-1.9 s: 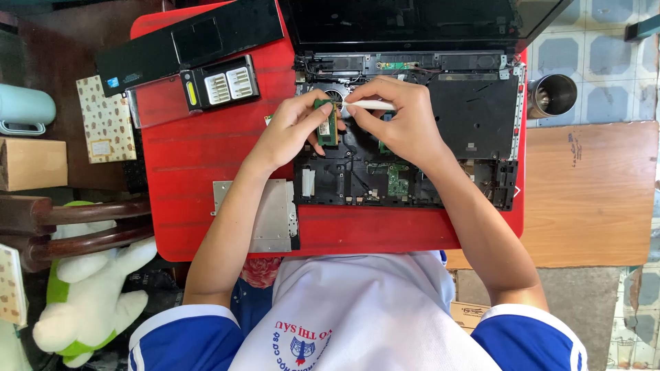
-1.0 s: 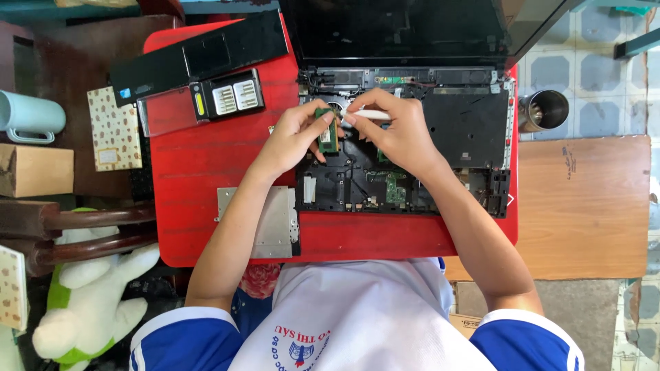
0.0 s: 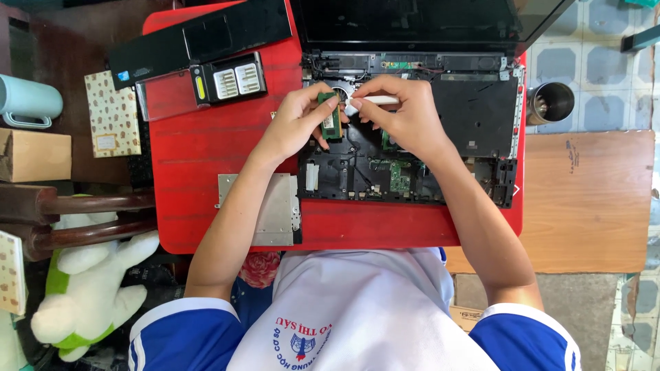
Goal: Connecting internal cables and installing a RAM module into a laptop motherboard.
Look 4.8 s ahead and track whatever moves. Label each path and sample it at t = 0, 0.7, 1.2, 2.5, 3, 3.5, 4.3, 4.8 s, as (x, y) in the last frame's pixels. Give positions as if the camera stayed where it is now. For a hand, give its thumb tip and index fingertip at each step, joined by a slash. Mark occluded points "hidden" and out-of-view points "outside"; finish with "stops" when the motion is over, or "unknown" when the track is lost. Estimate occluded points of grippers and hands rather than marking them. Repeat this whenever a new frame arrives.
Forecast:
right hand: (355, 101)/(355, 95) (363, 87)/(355, 98) (357, 98)/(355, 91) (353, 102)/(352, 94) (357, 94)/(355, 99) (358, 96)/(357, 101) (350, 101)/(353, 90) (354, 95)/(355, 100)

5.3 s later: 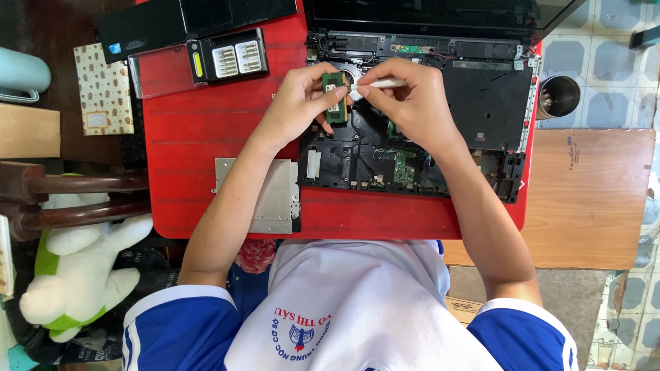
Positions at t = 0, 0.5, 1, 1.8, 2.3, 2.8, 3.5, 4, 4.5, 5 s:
green RAM module: (335, 98) (331, 103) (334, 90) (331, 92) (327, 91) (322, 90) (328, 87) (330, 92) (330, 89) (343, 88)
left hand: (348, 90)/(347, 92) (348, 90)/(344, 99) (344, 80)/(348, 78) (346, 87)/(340, 85) (342, 83)/(342, 83) (345, 87)/(336, 98) (338, 74)/(343, 73) (339, 75)/(347, 74) (333, 69)/(344, 59) (351, 111)/(351, 54)
right hand: (360, 87)/(361, 85) (364, 78)/(363, 83) (363, 79)/(364, 82) (361, 82)/(363, 76) (362, 84)/(363, 78) (366, 80)/(366, 79) (367, 76)/(363, 68) (360, 84)/(362, 76) (362, 81)/(363, 77) (369, 74)/(367, 73)

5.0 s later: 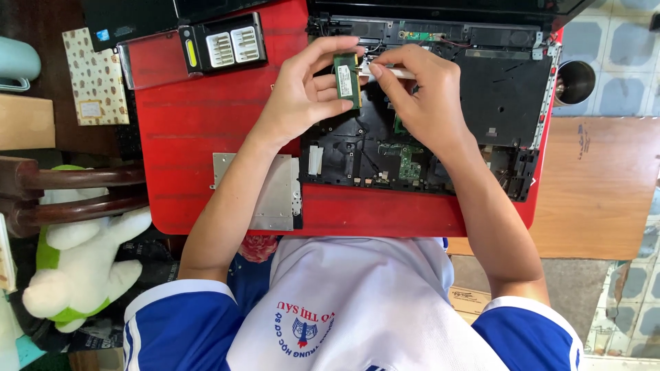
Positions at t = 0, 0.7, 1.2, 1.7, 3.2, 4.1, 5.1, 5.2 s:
green RAM module: (348, 81) (347, 80) (341, 85) (341, 86) (343, 92) (301, 30) (332, 70) (335, 66)
white precision screwdriver: (391, 72) (395, 71) (387, 73) (386, 83) (379, 79) (382, 84) (397, 72) (397, 66)
left hand: (356, 107)/(357, 45) (355, 105)/(353, 44) (350, 84)/(353, 51) (351, 85)/(353, 49) (355, 100)/(356, 48) (316, 47)/(318, 63) (342, 69)/(315, 76) (348, 74)/(324, 43)
right hand: (376, 66)/(374, 65) (380, 62)/(382, 66) (374, 68)/(377, 64) (370, 77)/(371, 72) (369, 75)/(362, 67) (367, 81)/(367, 72) (379, 66)/(376, 58) (384, 60)/(380, 54)

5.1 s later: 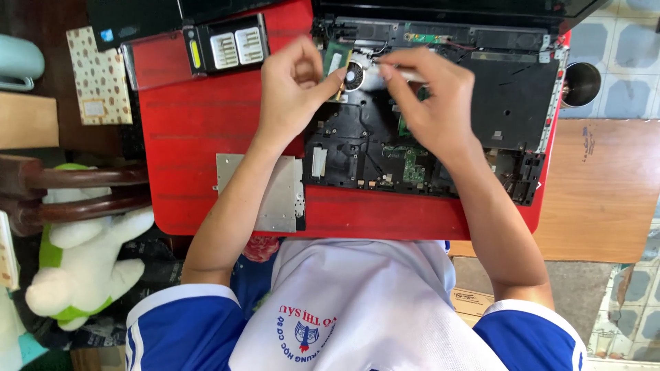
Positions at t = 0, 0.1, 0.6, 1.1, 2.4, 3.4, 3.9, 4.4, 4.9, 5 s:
green RAM module: (336, 71) (340, 68) (350, 69) (353, 74) (352, 73) (344, 68) (358, 85) (365, 97) (445, 115) (448, 94)
white precision screwdriver: (402, 74) (403, 68) (405, 65) (394, 76) (396, 68) (422, 55) (475, 42) (512, 40) (550, 39) (557, 38)
left hand: (346, 70)/(319, 78) (352, 75)/(329, 44) (355, 83)/(349, 63) (357, 85)/(351, 73) (353, 76)/(345, 72) (352, 80)/(337, 67) (358, 95)/(346, 82) (359, 88)/(347, 101) (431, 111)/(421, 109) (437, 84)/(429, 81)
right hand: (384, 67)/(381, 60) (389, 62)/(386, 56) (395, 59)/(390, 53) (384, 68)/(383, 57) (386, 63)/(383, 54) (408, 51)/(407, 37) (461, 20)/(457, 25) unknown

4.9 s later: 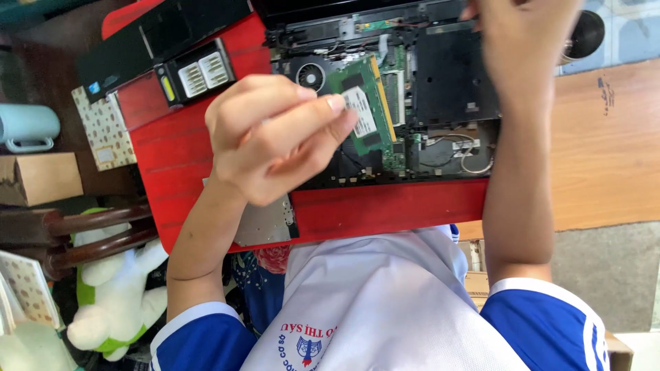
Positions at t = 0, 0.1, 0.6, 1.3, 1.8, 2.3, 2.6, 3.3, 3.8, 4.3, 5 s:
green RAM module: (364, 105) (374, 83) (366, 58) (368, 46) (378, 69) (385, 95) stops
white precision screwdriver: (493, 2) outside (378, 24) (403, 17) outside outside outside (429, 1) (435, 13) (427, 12) (414, 15)
left hand: (354, 104)/(333, 105) (363, 76)/(348, 75) (356, 56)/(358, 51) (353, 45)/(350, 29) (378, 77)/(374, 86) (384, 96)/(379, 111) (384, 92)/(379, 109) (383, 93)/(377, 111) (382, 94)/(376, 110) (380, 92)/(371, 111) (381, 91)/(372, 114)
right hand: outside/(478, 17) outside/(456, 10) (374, 29)/(352, 26) (380, 19)/(385, 25) outside outside outside outside/(398, 1) outside/(408, 29) outside/(390, 14) outside/(383, 16)

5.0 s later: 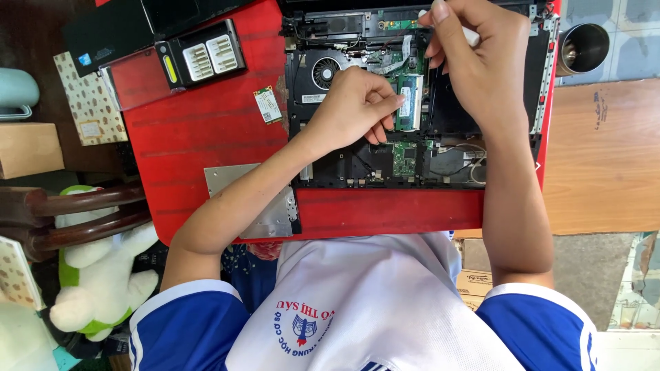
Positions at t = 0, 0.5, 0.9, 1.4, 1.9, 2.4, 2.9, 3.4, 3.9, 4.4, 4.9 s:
white precision screwdriver: (454, 28) (435, 34) (417, 40) (425, 40) (425, 57) (425, 58) (434, 60) (442, 52) (442, 56) (462, 45) (450, 43)
left hand: (405, 98)/(393, 121) (405, 97)/(392, 121) (407, 99)/(391, 122) (407, 99)/(387, 123) (400, 102)/(396, 117) (397, 101)/(395, 115) (398, 102)/(393, 118) (408, 100)/(395, 114) (411, 133)/(394, 123) (410, 138)/(396, 120) (399, 113)/(399, 115)
right hand: (438, 3)/(420, 24) (418, 12)/(406, 33) (403, 24)/(392, 40) (410, 20)/(399, 37) (401, 37)/(397, 44) (405, 41)/(397, 47) (406, 37)/(405, 46) (420, 33)/(420, 42) (424, 36)/(420, 39) (443, 19)/(441, 26) (430, 18)/(424, 31)

